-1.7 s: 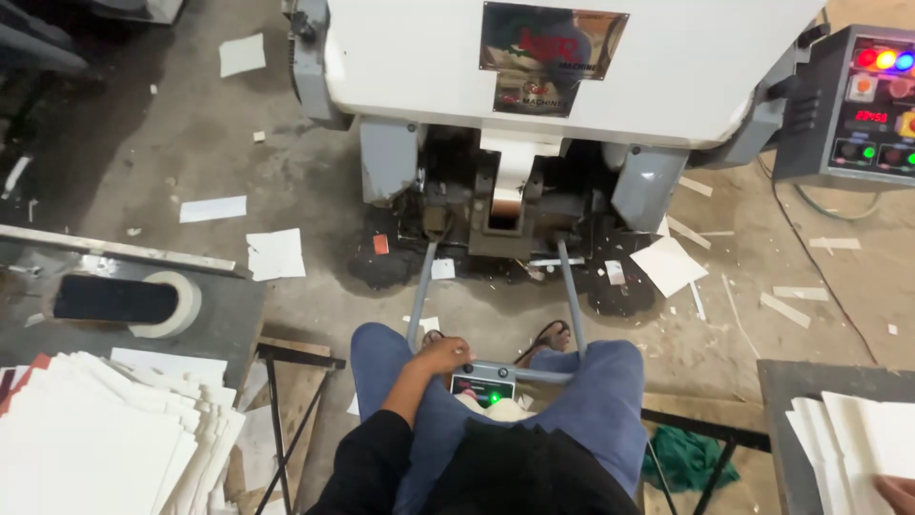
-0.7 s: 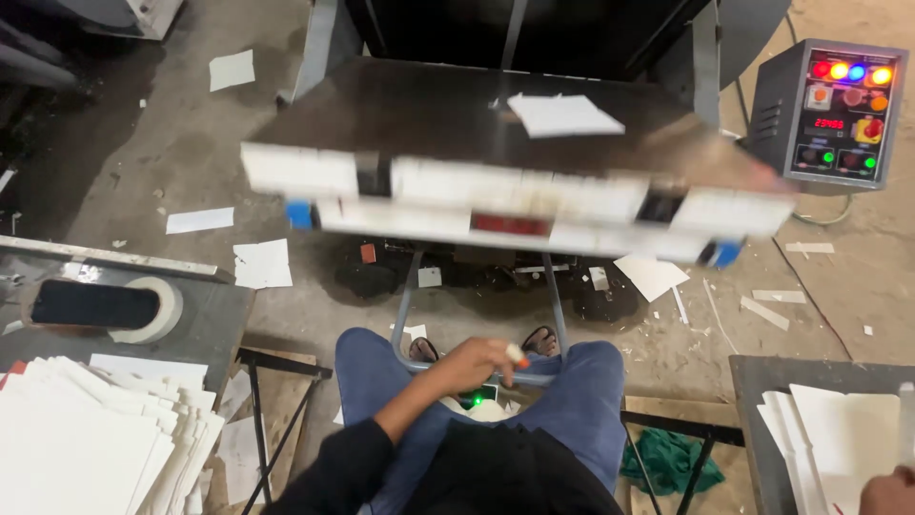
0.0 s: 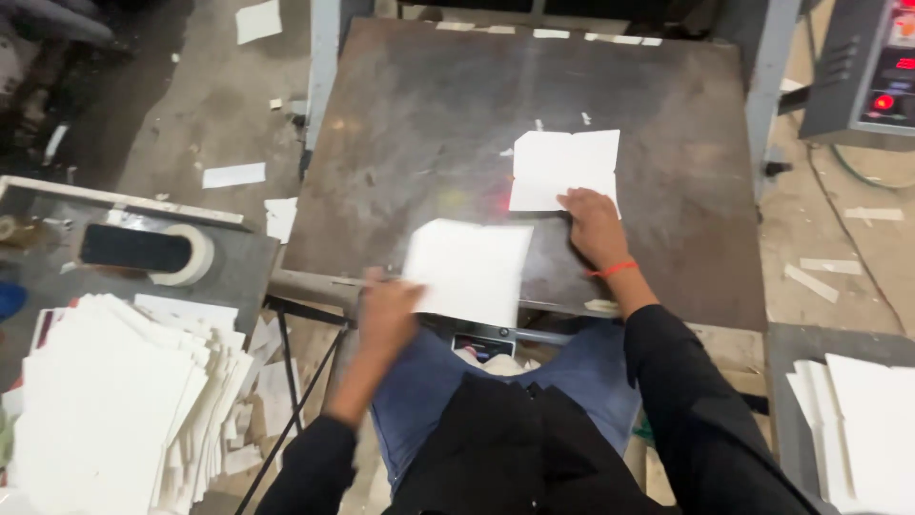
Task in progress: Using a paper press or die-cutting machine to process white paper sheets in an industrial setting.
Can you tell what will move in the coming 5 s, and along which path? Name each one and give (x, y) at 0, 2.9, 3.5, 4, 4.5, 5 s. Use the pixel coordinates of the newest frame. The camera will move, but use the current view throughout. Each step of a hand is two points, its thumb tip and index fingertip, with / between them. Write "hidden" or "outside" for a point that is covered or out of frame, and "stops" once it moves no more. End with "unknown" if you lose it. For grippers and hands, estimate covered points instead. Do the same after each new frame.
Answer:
white die-cut paper sheet: (467, 270) (103, 379) (103, 379) hidden hidden hidden
white die-cut paper sheet: (563, 170) (617, 94) (527, 252) (78, 384) (87, 374) (87, 374)
white die-cut paper sheet: (875, 429) outside (566, 173) (548, 149) (559, 131) hidden
left hand: (410, 309)/(422, 288) (530, 298)/(534, 302) (487, 302)/(501, 271) (128, 451)/(125, 432) (308, 304)/(310, 295) (448, 298)/(449, 297)
right hand: (579, 213)/(562, 199) (908, 463)/(901, 450) (594, 221)/(572, 197) (583, 190)/(558, 174) (550, 154)/(568, 136) (793, 323)/(856, 336)

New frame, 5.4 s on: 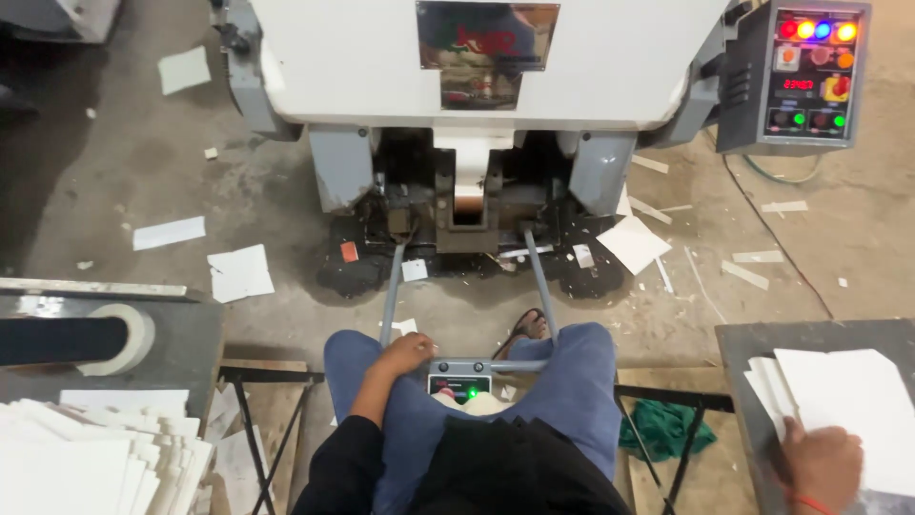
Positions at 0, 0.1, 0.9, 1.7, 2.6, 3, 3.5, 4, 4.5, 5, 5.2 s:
white die-cut paper sheet: hidden hidden (532, 57) (473, 291) (29, 483) (33, 494) stops
white die-cut paper sheet: (851, 408) (846, 401) (875, 361) (561, 191) (501, 171) (526, 76) (535, 76) (543, 76) (551, 77) (517, 188) (486, 277)
white die-cut paper sheet: hidden hidden hidden (846, 401) hidden hidden (852, 416) (844, 394) (871, 410) (580, 195) (520, 203)
left hand: (435, 349)/(431, 347) (437, 353)/(432, 352) (454, 345)/(458, 336) (428, 342)/(437, 314) outside (404, 359)/(393, 351) (444, 353)/(440, 353) (422, 360)/(435, 362) (470, 347)/(455, 358) (533, 282)/(524, 240) (468, 342)/(471, 305)
right hand: (794, 421)/(825, 448) (803, 436)/(827, 452) (868, 409)/(863, 406) (587, 237)/(567, 218) (521, 216)/(512, 181) (495, 135)/(499, 101) (813, 423)/(829, 442) (813, 412)/(815, 430) (819, 423)/(819, 420) (594, 250)/(583, 218) (544, 243)/(523, 222)

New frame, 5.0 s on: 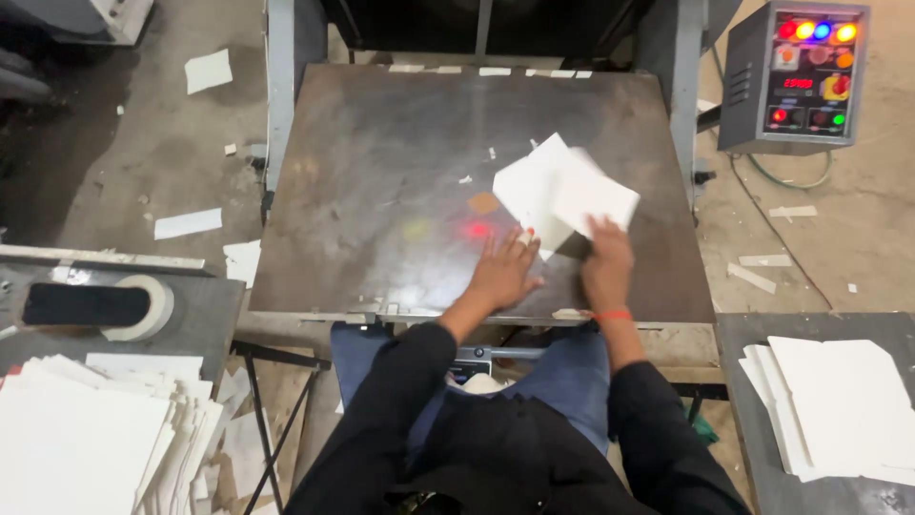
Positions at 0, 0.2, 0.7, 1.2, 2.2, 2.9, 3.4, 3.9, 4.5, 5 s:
white die-cut paper sheet: (529, 189) (496, 273) (88, 393) (64, 415) (64, 415) (64, 415) (64, 415) (64, 415) hidden hidden
white die-cut paper sheet: (590, 196) (531, 202) (517, 177) (515, 168) hidden hidden (559, 169) (437, 293) (67, 464) (62, 443)
white die-cut paper sheet: (844, 405) (844, 405) hidden hidden (851, 432) (837, 398) (735, 240) (512, 192) (502, 178) (516, 132)
left hand: (542, 281)/(535, 240) (475, 337)/(480, 301) (100, 503)/(99, 477) (178, 430)/(161, 423) (448, 355)/(441, 356) (459, 394)/(449, 387) (550, 261)/(548, 254) (396, 351)/(402, 324) outside (388, 355)/(383, 351)
right hand: (603, 251)/(593, 220) (554, 244)/(534, 223) (549, 216)/(520, 203) (508, 194)/(514, 170) (794, 455)/(818, 477) (802, 426)/(831, 434) (733, 300)/(738, 275) (531, 236)/(514, 222) (520, 224)/(510, 200) (490, 189)/(496, 161)

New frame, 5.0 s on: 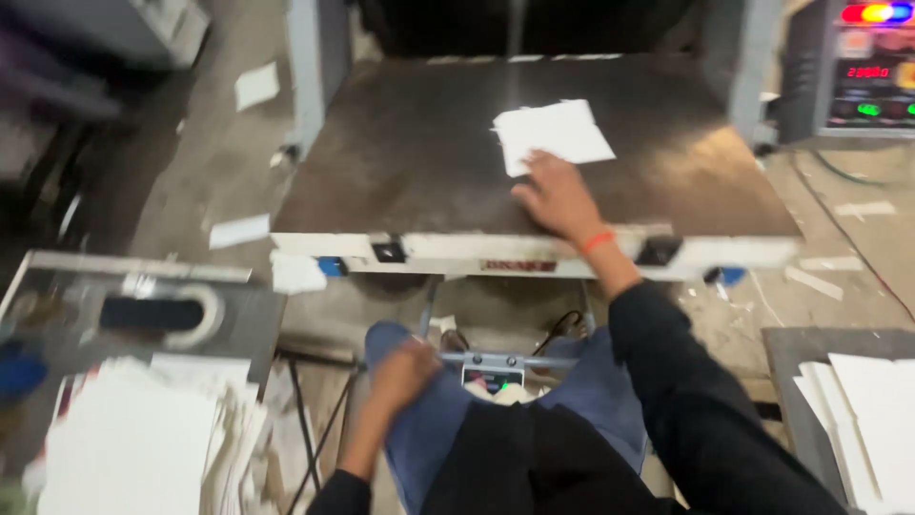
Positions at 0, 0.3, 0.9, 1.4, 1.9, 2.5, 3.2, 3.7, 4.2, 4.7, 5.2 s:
white die-cut paper sheet: (552, 136) hidden hidden hidden (551, 155) (381, 292) (124, 426) (129, 415) stops
white die-cut paper sheet: (879, 422) (879, 422) outside outside (817, 234) (548, 188) (530, 177) (539, 99) hidden hidden hidden
white die-cut paper sheet: hidden hidden hidden hidden (893, 416) (893, 416) (893, 416) (893, 416) (893, 416) outside outside
left hand: (424, 362)/(419, 357) (430, 348)/(424, 343) (482, 367)/(483, 366) (480, 363)/(469, 351) (562, 269)/(576, 267) (342, 347)/(351, 326) (206, 464)/(197, 455) (392, 337)/(390, 330) (463, 336)/(458, 335) (446, 359)/(434, 354) (519, 379)/(521, 369)
right hand: (524, 193)/(530, 165) (769, 281)/(796, 271) (862, 438)/(896, 442) (893, 464)/(897, 471) (805, 305)/(808, 269) (589, 220)/(566, 204) (579, 211)/(556, 195) (536, 127)/(556, 97) (835, 382)/(857, 393) (882, 465)/(872, 446) (876, 447)/(885, 447)

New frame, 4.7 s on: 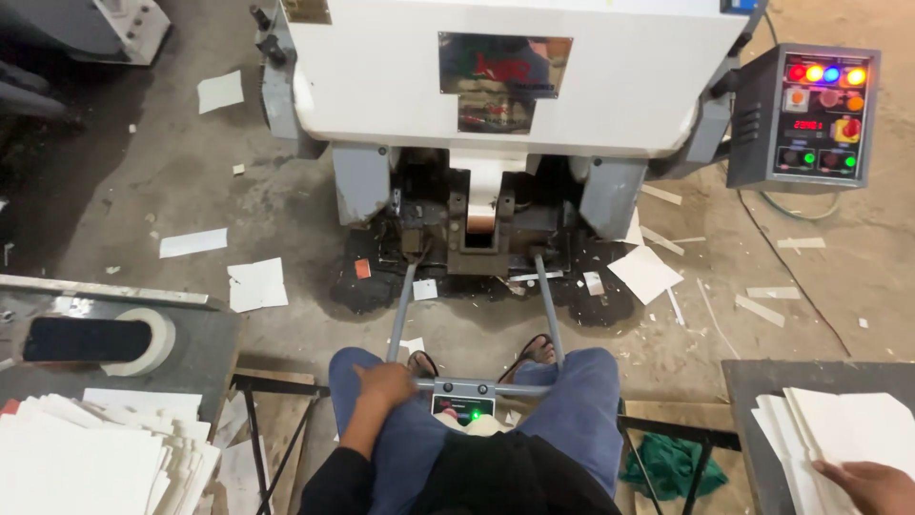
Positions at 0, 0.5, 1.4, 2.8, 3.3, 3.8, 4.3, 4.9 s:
white die-cut paper sheet: hidden hidden (352, 309) (54, 470) stops
white die-cut paper sheet: (858, 436) (856, 420) (515, 208) hidden hidden hidden (537, 132) (454, 297)
white die-cut paper sheet: hidden hidden (821, 415) (821, 415) (827, 415) (832, 416) (858, 374) (512, 211)
left hand: (415, 383)/(402, 377) (491, 404)/(493, 393) (312, 367)/(318, 349) (447, 361)/(440, 376) (430, 349)/(426, 348) (441, 415)/(433, 409) (520, 362)/(515, 355) (436, 358)/(447, 330)
right hand: (822, 477)/(812, 460) (816, 461)/(824, 460) (537, 244)/(521, 232) (729, 294)/(739, 285) unknown

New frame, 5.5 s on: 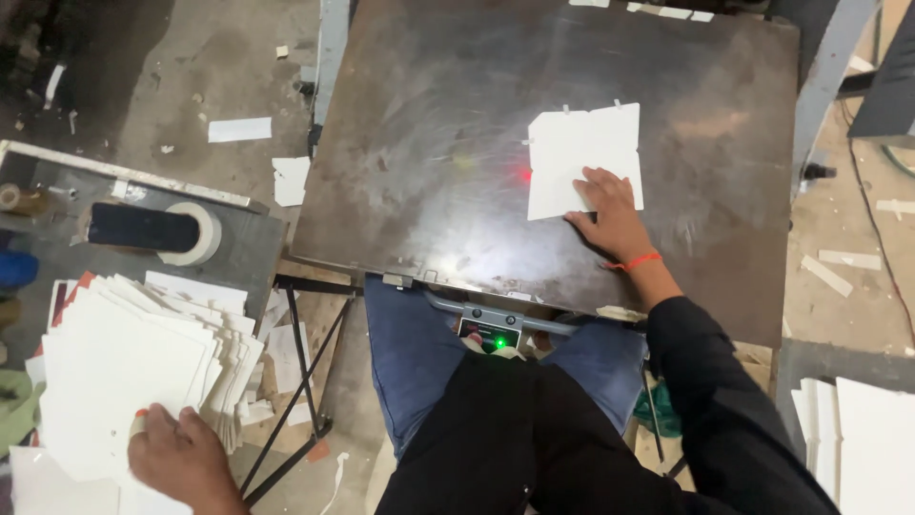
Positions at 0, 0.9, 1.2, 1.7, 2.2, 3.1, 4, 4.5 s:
white die-cut paper sheet: (585, 160) hidden hidden hidden outside (359, 257) (132, 368) (132, 368)
white die-cut paper sheet: (878, 446) (878, 446) (878, 446) outside (797, 356) (592, 153) (608, 124) hidden
left hand: (179, 425)/(161, 416) (478, 349)/(465, 339) (490, 316)/(484, 317) (466, 336)/(456, 327) (524, 335)/(523, 328) (315, 306)/(319, 288) (363, 302)/(365, 289) (483, 305)/(477, 300)
right hand: (569, 215)/(578, 185) (858, 415)/(885, 425) (828, 477)/(874, 509) (851, 497)/(856, 495) unknown

